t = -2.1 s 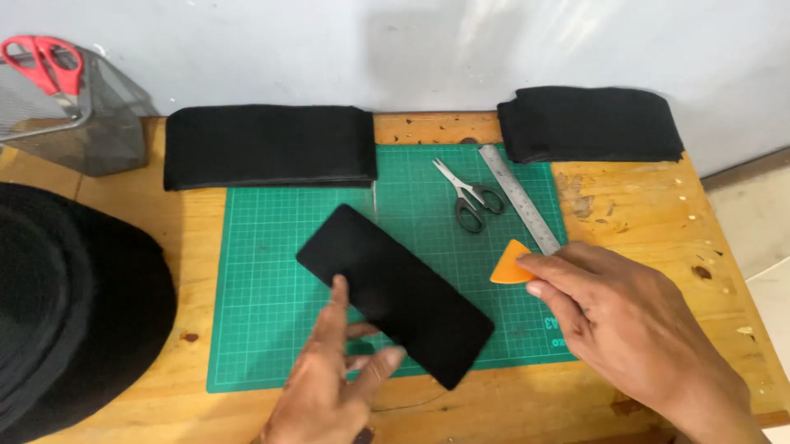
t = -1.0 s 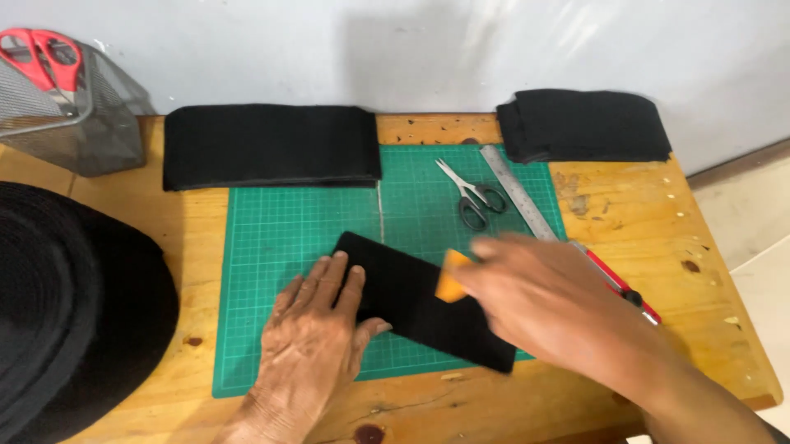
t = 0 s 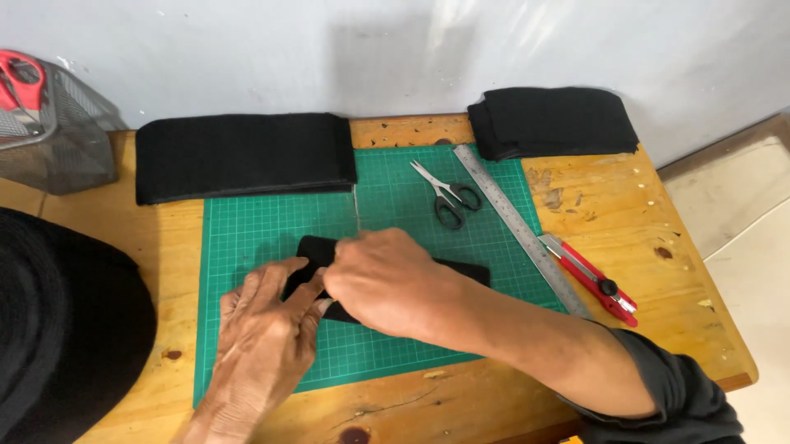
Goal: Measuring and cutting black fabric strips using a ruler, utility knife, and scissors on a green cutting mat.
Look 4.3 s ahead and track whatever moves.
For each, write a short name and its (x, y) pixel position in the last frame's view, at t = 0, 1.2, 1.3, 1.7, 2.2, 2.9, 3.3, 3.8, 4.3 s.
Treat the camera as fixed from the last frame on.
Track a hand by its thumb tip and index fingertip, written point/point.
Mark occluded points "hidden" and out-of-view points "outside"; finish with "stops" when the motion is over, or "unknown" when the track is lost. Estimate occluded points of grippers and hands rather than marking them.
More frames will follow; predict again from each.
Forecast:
black fabric strip: (389, 281) (389, 289) (390, 289) (388, 288) (386, 297) (431, 281) (454, 244) (556, 148) (583, 113)
orange plastic scraper: hidden (517, 326) (473, 308) (422, 284) (616, 264) (622, 244) stops
left hand: (322, 305)/(324, 276) (326, 304)/(327, 276) (326, 308)/(328, 278) (325, 307)/(325, 274) (335, 314)/(300, 250) (402, 302)/(409, 223) (359, 231)/(364, 205) (478, 179)/(472, 148) (539, 154)/(509, 104)
right hand: (346, 288)/(358, 294) (558, 334)/(538, 348) (512, 308)/(515, 332) (453, 282)/(440, 296) (608, 282)/(603, 244) (539, 267)/(534, 235) (527, 241)/(526, 224) (639, 141)/(655, 134) (619, 121)/(645, 98)

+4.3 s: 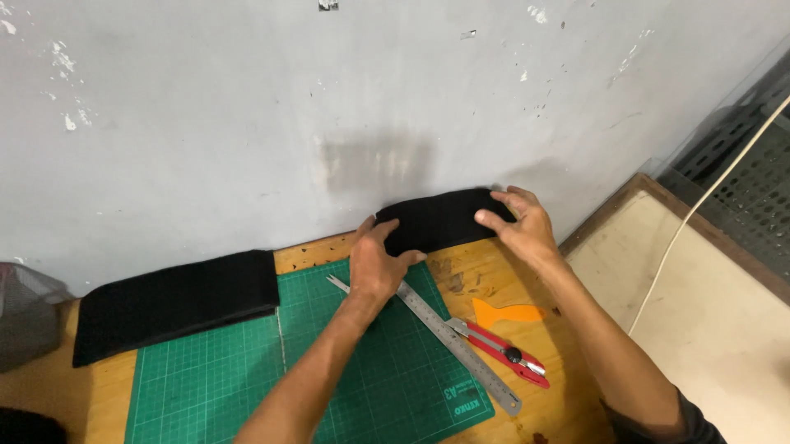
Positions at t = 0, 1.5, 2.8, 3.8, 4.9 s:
black fabric strip: (176, 302) (182, 298) (276, 297) (313, 285) (291, 298)
left hand: (422, 254)/(394, 219) (178, 304)/(95, 297) (218, 285)/(210, 236) (174, 262)/(182, 217) (193, 263)/(185, 231)
right hand: (476, 218)/(493, 197) (358, 331)/(369, 305) (325, 297)/(327, 274) (367, 278)/(364, 268) (351, 320)/(347, 308)

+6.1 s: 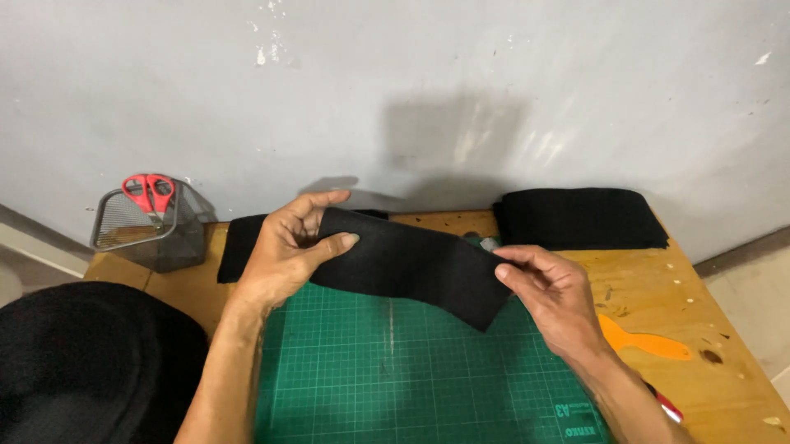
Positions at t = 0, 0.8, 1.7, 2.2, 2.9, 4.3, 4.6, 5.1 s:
black fabric strip: (413, 265) (438, 290) (432, 300) (443, 285) (449, 269) (437, 241) (427, 264) (415, 268)
left hand: (345, 242)/(342, 198) (367, 273)/(368, 264) (394, 280)/(404, 261) (412, 262)/(414, 247) (408, 250)/(408, 236) (398, 234)/(390, 220) (383, 223)/(378, 203) (364, 215)/(354, 198)
right hand: (500, 271)/(498, 252) (517, 262)/(513, 251) (514, 269)/(510, 254) (515, 267)/(514, 245) (499, 273)/(497, 258) (478, 292)/(477, 274) (468, 300)/(465, 287) (464, 305)/(460, 294)

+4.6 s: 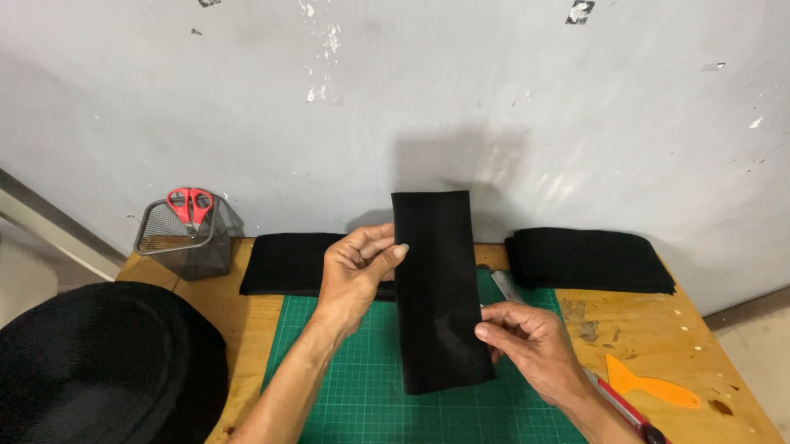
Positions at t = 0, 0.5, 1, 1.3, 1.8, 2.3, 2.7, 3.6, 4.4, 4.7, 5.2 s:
black fabric strip: (441, 291) (429, 294) (427, 292) (424, 289) (424, 290) (425, 286) (430, 282) stops
left hand: (403, 248)/(399, 229) (386, 240)/(377, 224) (383, 237)/(373, 222) (379, 233)/(368, 217) (374, 231)/(368, 218) (373, 231)/(372, 226) (388, 247)/(382, 211) (389, 248)/(385, 222) (393, 247)/(380, 218) (391, 246)/(377, 218) (391, 245)/(377, 228)

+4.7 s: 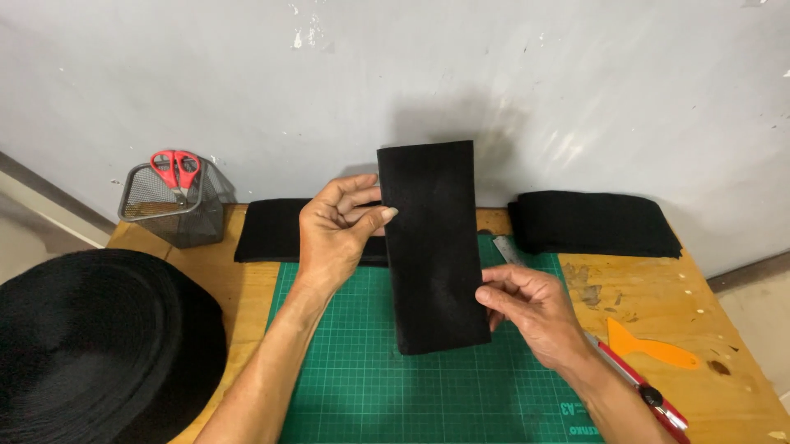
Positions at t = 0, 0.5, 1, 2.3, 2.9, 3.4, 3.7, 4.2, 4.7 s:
black fabric strip: (433, 247) (433, 245) (437, 246) (464, 270) (471, 239) (464, 242) (460, 242) (465, 260) (462, 250)
left hand: (391, 211)/(376, 181) (390, 210)/(376, 193) (392, 214)/(373, 192) (383, 236)/(390, 202) (380, 210)/(376, 191) (382, 212)/(376, 189) (379, 210)/(374, 186) (400, 240)/(401, 218) (331, 168)/(358, 178)
right hand: (479, 296)/(476, 279) (481, 293)/(474, 283) (494, 290)/(487, 282) (539, 258)/(552, 222) (564, 200)/(575, 173) (557, 212)/(570, 182) (553, 214)/(565, 185) (549, 218)/(559, 189) (555, 214)/(564, 192)

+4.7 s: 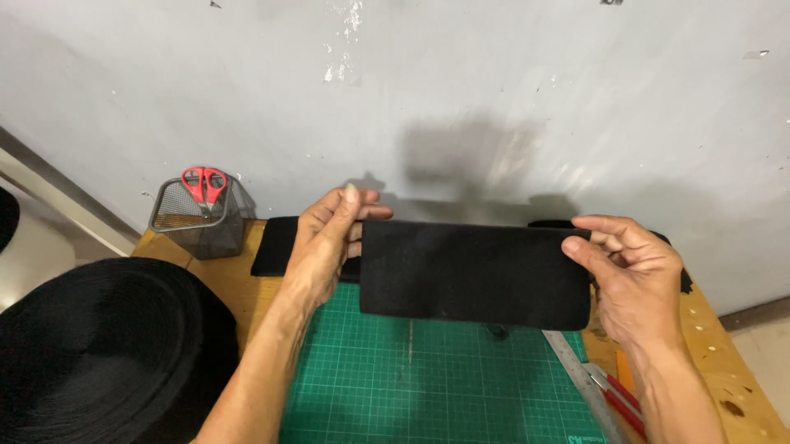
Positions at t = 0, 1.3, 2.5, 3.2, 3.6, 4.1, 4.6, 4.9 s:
black fabric strip: (475, 274) (429, 276) (445, 313) (450, 326) (449, 329) (449, 335) (448, 342) (445, 357)
black-handled scissors: (497, 331) (517, 309) (499, 283) (499, 272) (504, 275) (510, 275) (510, 268) (576, 259)
left hand: (355, 191)/(379, 200) (421, 226)/(411, 207) (448, 263)/(443, 243) (457, 274)/(454, 255) (462, 280)/(460, 261) (465, 294)/(465, 270) (468, 301)/(469, 276) (470, 326)/(474, 295)
right hand: (566, 243)/(576, 223) (521, 338)/(523, 325) (490, 299)/(508, 316) (489, 294)/(493, 309) (495, 297)/(489, 306) (496, 292)/(502, 308) (503, 287)/(518, 312) (564, 279)/(542, 274)

